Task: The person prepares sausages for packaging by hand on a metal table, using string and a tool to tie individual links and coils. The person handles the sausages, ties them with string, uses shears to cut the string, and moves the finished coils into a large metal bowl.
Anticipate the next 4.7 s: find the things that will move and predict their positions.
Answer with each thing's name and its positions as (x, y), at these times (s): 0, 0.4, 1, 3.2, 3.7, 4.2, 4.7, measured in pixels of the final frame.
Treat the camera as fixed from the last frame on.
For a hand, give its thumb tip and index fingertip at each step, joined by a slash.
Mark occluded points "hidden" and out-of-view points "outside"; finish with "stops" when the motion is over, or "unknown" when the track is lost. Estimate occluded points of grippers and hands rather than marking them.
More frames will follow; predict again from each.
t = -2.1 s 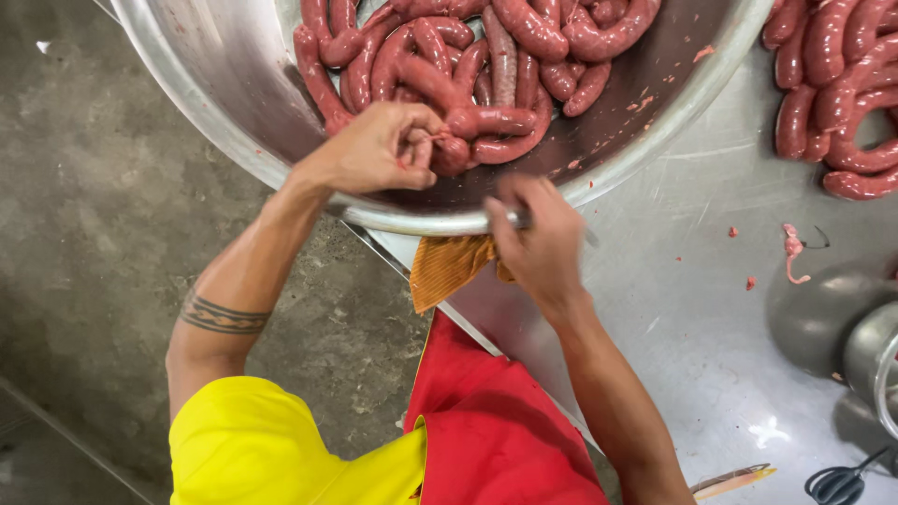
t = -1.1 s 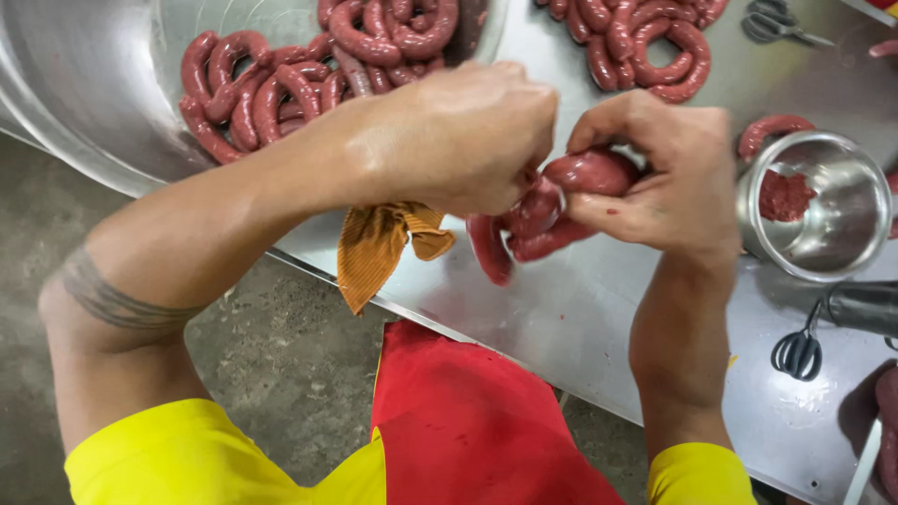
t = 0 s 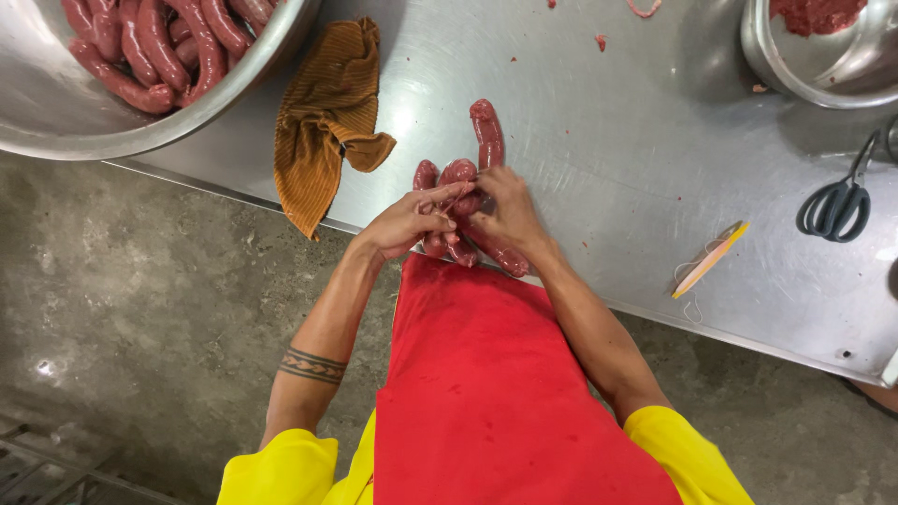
linked red sausages: (470, 189) (447, 158) (455, 181) outside (400, 56) (426, 86) (419, 90)
left hand: (449, 224)/(468, 184) (450, 217)/(463, 159) (428, 204)/(451, 165) unknown
right hand: (471, 211)/(476, 187) (450, 218)/(447, 179) (486, 223)/(477, 206) (387, 53)/(403, 55) (430, 43)/outside (470, 44)/(487, 43) (468, 57)/(484, 49)

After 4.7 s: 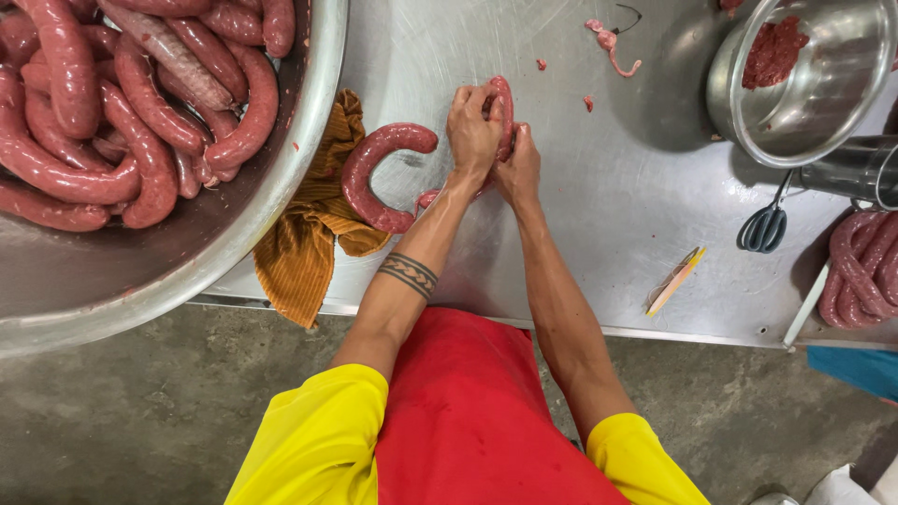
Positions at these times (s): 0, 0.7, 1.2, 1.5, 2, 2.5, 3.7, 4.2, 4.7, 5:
linked red sausages: (424, 161) (401, 174) (370, 170) (370, 170) (384, 151) (358, 97) (447, 160) stops
orange ribbed cloth: (312, 224) (312, 224) (312, 224) (312, 224) (312, 224) (312, 224) (820, 401) (707, 300) (507, 271) (383, 276)
left hand: (497, 100)/(494, 88) (482, 129)/(482, 121) (861, 265)/(868, 250) outside (371, 208)/(327, 193) (364, 166)/(304, 138) (719, 394)/(749, 358) (643, 347)/(655, 315) (437, 311)/(426, 273) (343, 293)/(323, 264)
right hand: (490, 142)/(506, 133) (469, 168)/(491, 151) (565, 249)/(565, 241) (599, 268)/(599, 261) (525, 209)/(536, 173) (400, 111)/(406, 52) (783, 346)/(752, 314) (660, 281)/(695, 254) (463, 293)/(468, 231) (555, 322)/(558, 307)

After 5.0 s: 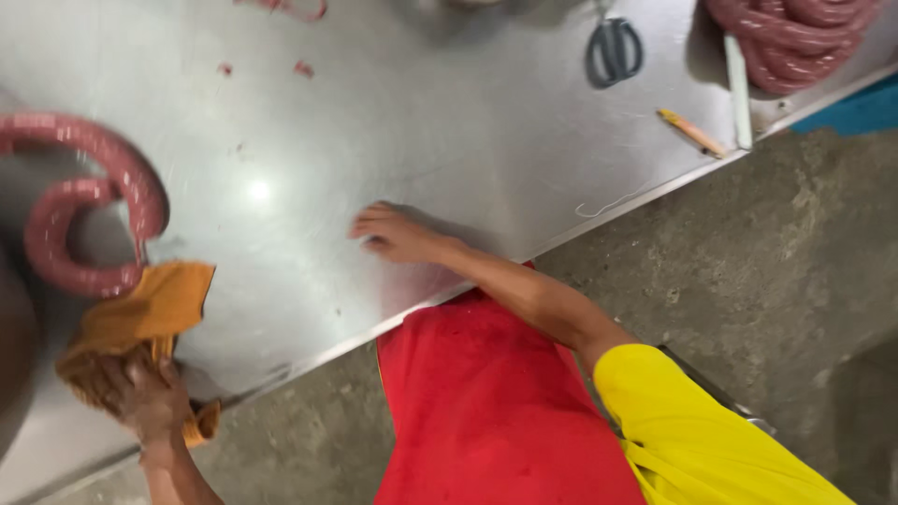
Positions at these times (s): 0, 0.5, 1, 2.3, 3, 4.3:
orange ribbed cloth: (140, 337) (68, 323) stops
yellow netting needle with string: (692, 133) (656, 144) (627, 45) stops
long spiral sausage coil: (800, 21) (800, 21) (800, 21) outside (584, 101) (380, 102)
left hand: (167, 358)/(136, 349) (463, 49)/(460, 58) outside outside (519, 112)/(518, 98) (368, 181)/(339, 185)
right hand: (365, 251)/(352, 237) (594, 150)/(608, 129) (661, 139)/(658, 133) outside (587, 118)/(571, 91) unknown

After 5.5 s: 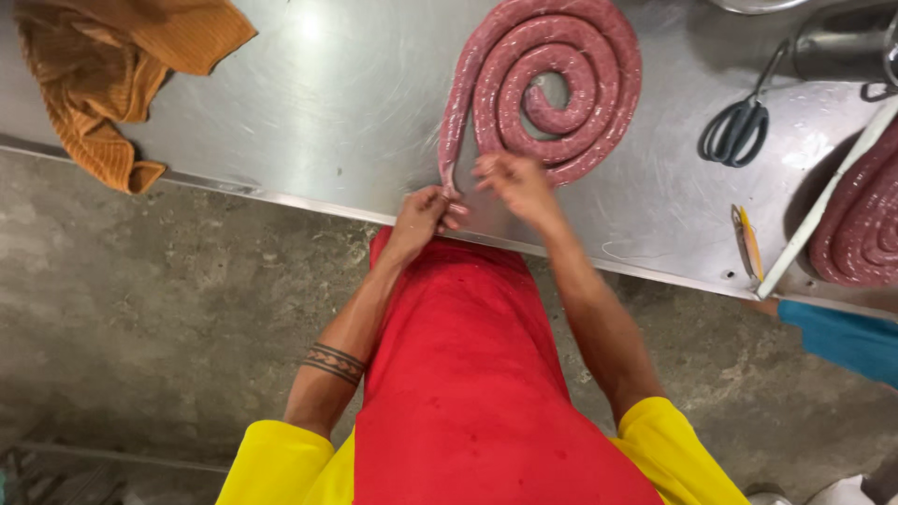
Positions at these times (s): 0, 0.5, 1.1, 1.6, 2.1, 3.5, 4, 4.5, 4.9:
yellow netting needle with string: (749, 243) (749, 243) (749, 243) (749, 243) (749, 243) (498, 159) (803, 76) (509, 145) (500, 141)
long spiral sausage coil: (544, 87) (547, 93) (534, 95) (533, 104) (541, 97) (581, 122) (568, 119) (570, 123) (561, 124)
left hand: (445, 196)/(455, 201) (440, 211)/(444, 211) (460, 150)/(468, 161) (436, 161)/(446, 171) (455, 153)/(477, 161) (461, 172)/(481, 187) (472, 181)/(484, 192) (433, 167)/(435, 161) (439, 158)/(429, 165)
right hand: (492, 164)/(487, 161) (450, 195)/(440, 200) (471, 189)/(474, 208) (466, 178)/(452, 178) (468, 182)/(460, 198) (472, 135)/(460, 132) (840, 68)/(825, 54) (485, 152)/(476, 138) (519, 140)/(514, 115)

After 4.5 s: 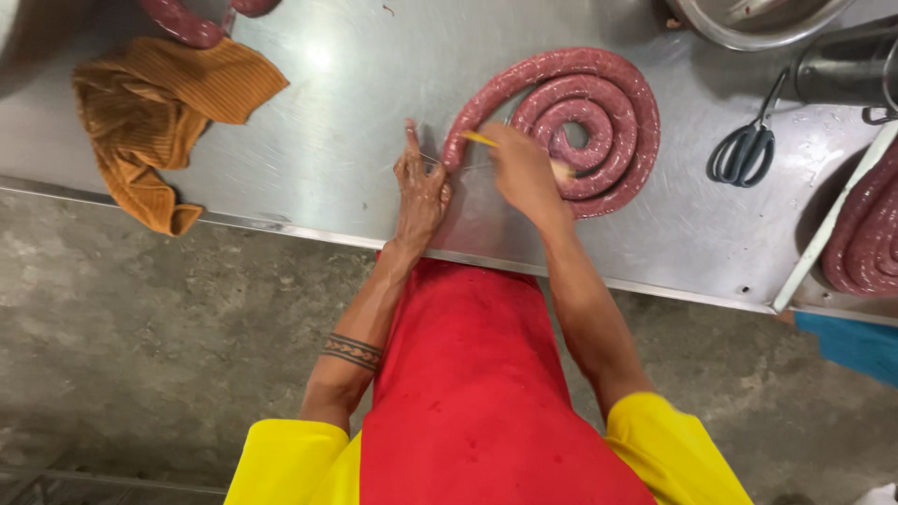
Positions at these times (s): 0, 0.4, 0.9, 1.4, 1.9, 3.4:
yellow netting needle with string: (519, 154) (503, 153) (429, 123) (539, 203) (352, 130) (778, 188)
long spiral sausage coil: (572, 132) (562, 132) (553, 126) (551, 129) (556, 138) (553, 137)
left hand: (438, 174)/(440, 168) (441, 164)/(431, 172) (409, 165)/(406, 156) (400, 148)/(410, 154) (413, 157)/(405, 159) (404, 184)/(414, 189)
right hand: (490, 159)/(482, 146) (529, 149)/(524, 125) (440, 141)/(418, 117) (573, 183)/(568, 170) (434, 148)/(426, 138) (772, 146)/(795, 153)

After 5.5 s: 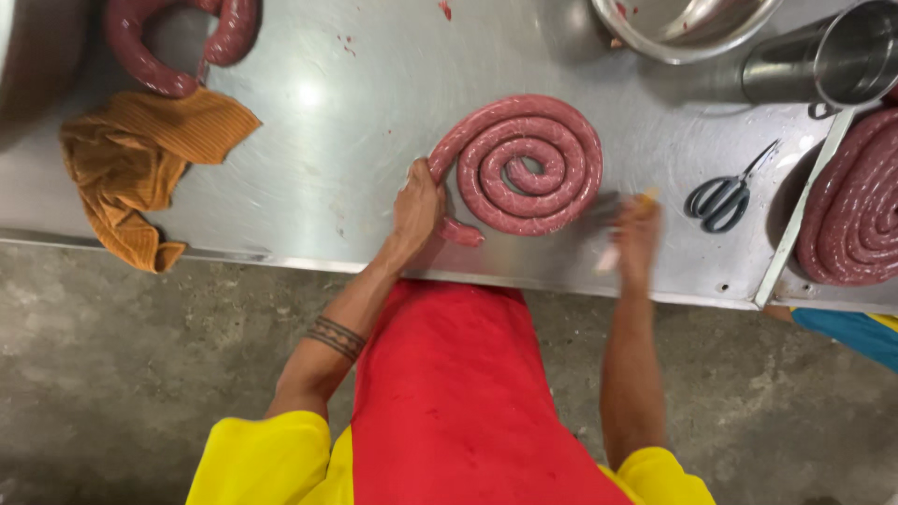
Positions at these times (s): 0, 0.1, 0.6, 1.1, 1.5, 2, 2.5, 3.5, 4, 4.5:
yellow netting needle with string: (629, 231) (566, 217) (618, 174) (561, 292) (474, 106) (545, 276) (411, 205) (387, 191) (427, 145) (699, 112)
long spiral sausage coil: (519, 167) (514, 170) (486, 113) (513, 120) (545, 114) (508, 120) (498, 117) (485, 134) (456, 124) (478, 131)
left hand: (443, 188)/(434, 165) (448, 205)/(432, 190) (459, 163)/(420, 141) (470, 182)/(481, 196) (453, 207)/(464, 209) (415, 174)/(420, 182) (407, 187)/(407, 184) (362, 175)/(364, 174) (329, 176)/(333, 180) (369, 192)/(370, 186)
right hand: (629, 202)/(634, 200) (567, 194)/(589, 183) (603, 158)/(606, 141) (549, 294)/(542, 287) (476, 76)/(466, 65) (541, 248)/(536, 231) (407, 204)/(399, 193) (378, 192)/(367, 180) (424, 159)/(417, 141) (627, 103)/(621, 102)

